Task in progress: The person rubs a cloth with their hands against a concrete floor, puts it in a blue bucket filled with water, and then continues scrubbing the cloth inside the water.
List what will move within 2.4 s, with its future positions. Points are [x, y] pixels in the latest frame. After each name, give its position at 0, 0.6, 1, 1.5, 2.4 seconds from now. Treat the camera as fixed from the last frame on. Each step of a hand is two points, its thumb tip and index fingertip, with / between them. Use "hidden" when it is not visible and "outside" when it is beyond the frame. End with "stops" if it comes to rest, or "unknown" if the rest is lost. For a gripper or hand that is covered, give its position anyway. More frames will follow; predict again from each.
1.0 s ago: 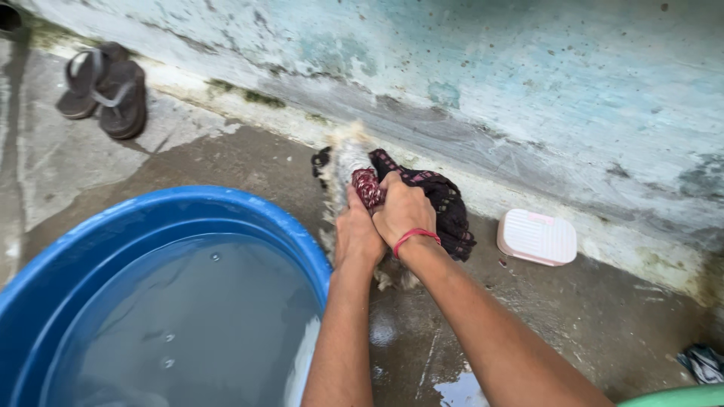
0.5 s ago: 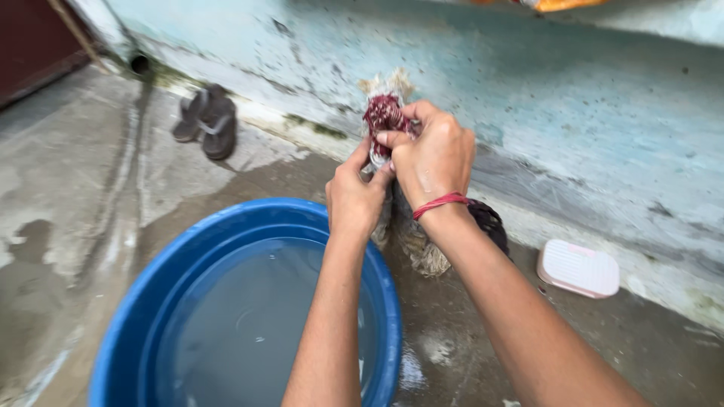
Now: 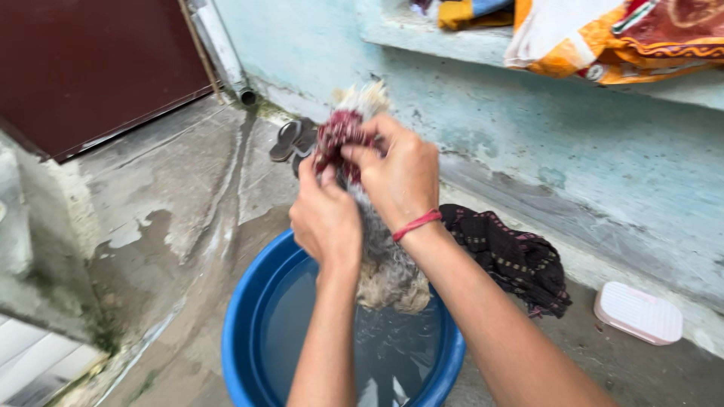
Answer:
grey shaggy cloth with maroon patch: [368, 198] [329, 284] [342, 307] [338, 311] [348, 309]
left hand: [328, 168]/[317, 154] [315, 308]/[326, 297] [320, 310]/[322, 304] [315, 298]/[318, 273] [303, 292]/[303, 283]
right hand: [352, 149]/[361, 135] [358, 307]/[354, 292] [370, 317]/[361, 300] [363, 313]/[343, 269] [390, 286]/[362, 252]

